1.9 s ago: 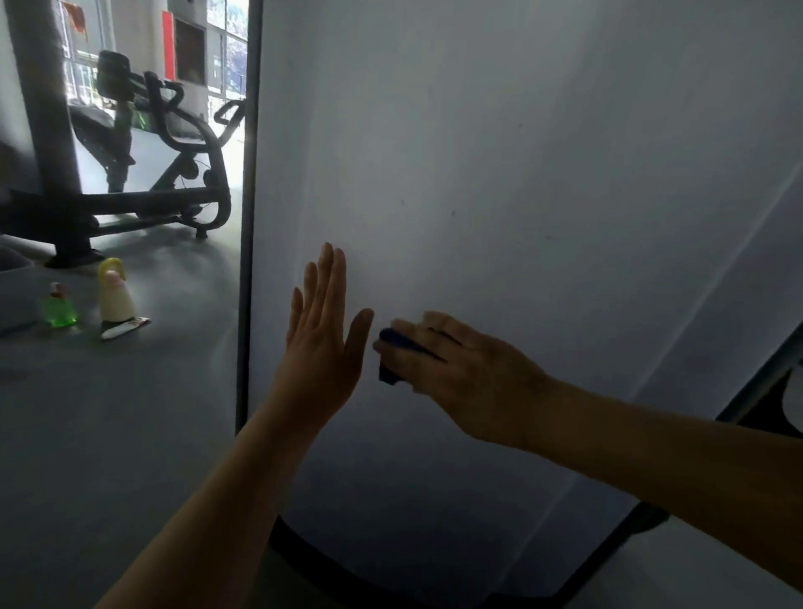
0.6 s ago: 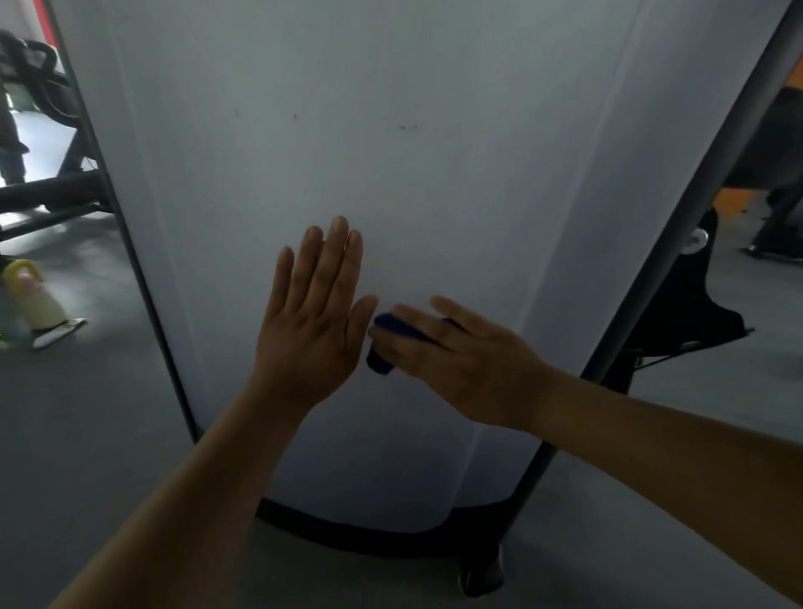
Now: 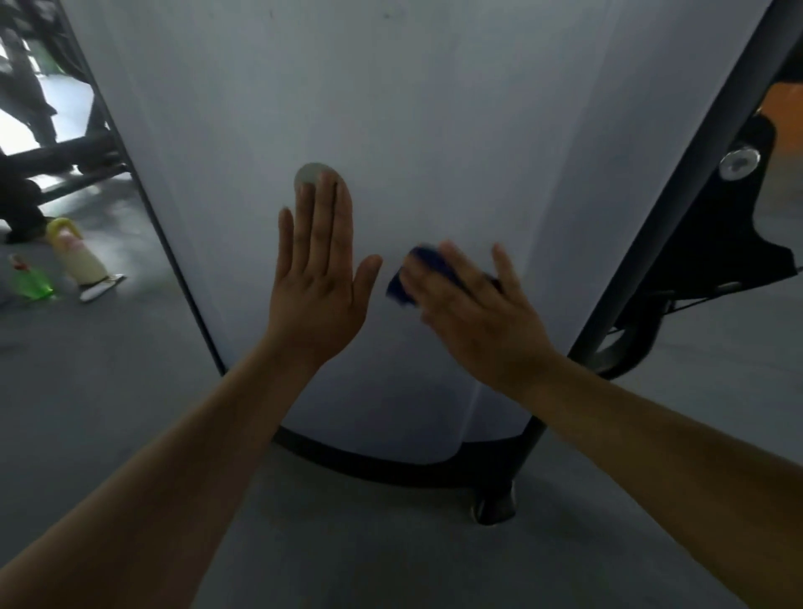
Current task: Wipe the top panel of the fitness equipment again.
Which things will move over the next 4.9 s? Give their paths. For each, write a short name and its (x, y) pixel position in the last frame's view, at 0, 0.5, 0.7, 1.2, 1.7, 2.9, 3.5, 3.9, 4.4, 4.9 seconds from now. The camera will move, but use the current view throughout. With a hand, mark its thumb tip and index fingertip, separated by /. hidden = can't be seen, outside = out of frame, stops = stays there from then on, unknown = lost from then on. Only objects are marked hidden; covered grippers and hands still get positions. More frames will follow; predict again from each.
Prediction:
dark blue rag: (427, 272) (395, 357) (391, 367) (380, 397) (374, 389) hidden (385, 383) (475, 388) (488, 425) (558, 393)
left hand: (366, 253)/(325, 195) (348, 333)/(340, 283) (344, 344)/(338, 296) (341, 349)/(337, 308) (341, 349)/(336, 309) (333, 349)/(327, 309) (349, 346)/(350, 301) (425, 343)/(430, 292) (497, 380)/(525, 339) (551, 392)/(593, 357)
right hand: (439, 299)/(420, 260) (414, 367)/(385, 345) (417, 375)/(386, 356) (402, 402)/(370, 388) (399, 406)/(365, 389) (368, 473)/(341, 454) (405, 397)/(373, 379) (468, 390)/(498, 362) (506, 420)/(545, 413) (563, 402)/(589, 387)

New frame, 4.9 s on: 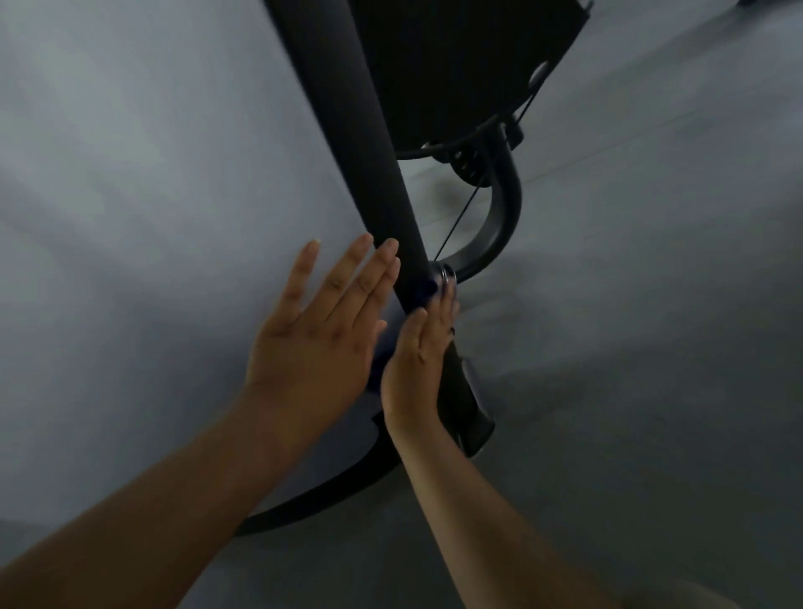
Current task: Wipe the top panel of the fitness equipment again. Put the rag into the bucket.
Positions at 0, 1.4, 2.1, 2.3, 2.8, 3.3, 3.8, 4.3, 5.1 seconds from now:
dark blue rag: (414, 308) (339, 89) outside outside outside hidden hidden hidden hidden
left hand: (384, 320)/(390, 251) (242, 91)/outside unknown
right hand: (424, 314)/(441, 278) (362, 87)/(375, 43) outside outside outside outside unknown

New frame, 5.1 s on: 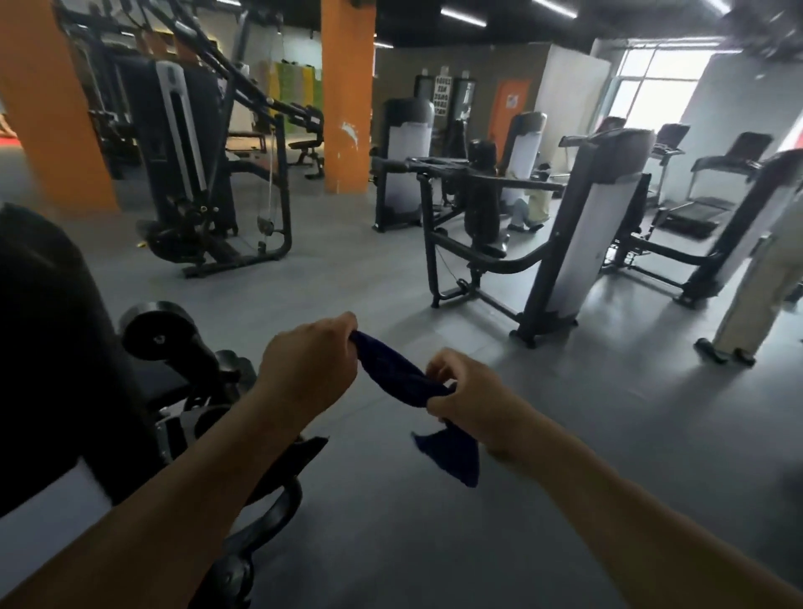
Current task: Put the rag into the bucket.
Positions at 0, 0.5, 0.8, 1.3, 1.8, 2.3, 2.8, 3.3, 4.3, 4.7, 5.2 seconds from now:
dark blue rag: (420, 396) (463, 341) (500, 315) (530, 294) (506, 268) (495, 266) (515, 301) (531, 282) (527, 287) (529, 320) (527, 354)
left hand: (345, 332)/(347, 337) (449, 324)/(448, 323) (479, 296)/(477, 297) (521, 275)/(507, 264) (483, 250)/(480, 250) (475, 245)/(472, 252) (491, 291)/(490, 290) (500, 281)/(501, 276) (489, 277)/(496, 280) (494, 312)/(496, 314) (496, 350)/(503, 354)
right hand: (435, 407)/(428, 384) (470, 330)/(474, 317) (506, 312)/(508, 304) (529, 287)/(533, 280) (501, 255)/(504, 251) (497, 276)/(503, 272) (530, 309)/(532, 310) (549, 282)/(551, 279) (557, 284)/(550, 285) (558, 324)/(548, 325) (548, 350)/(545, 355)

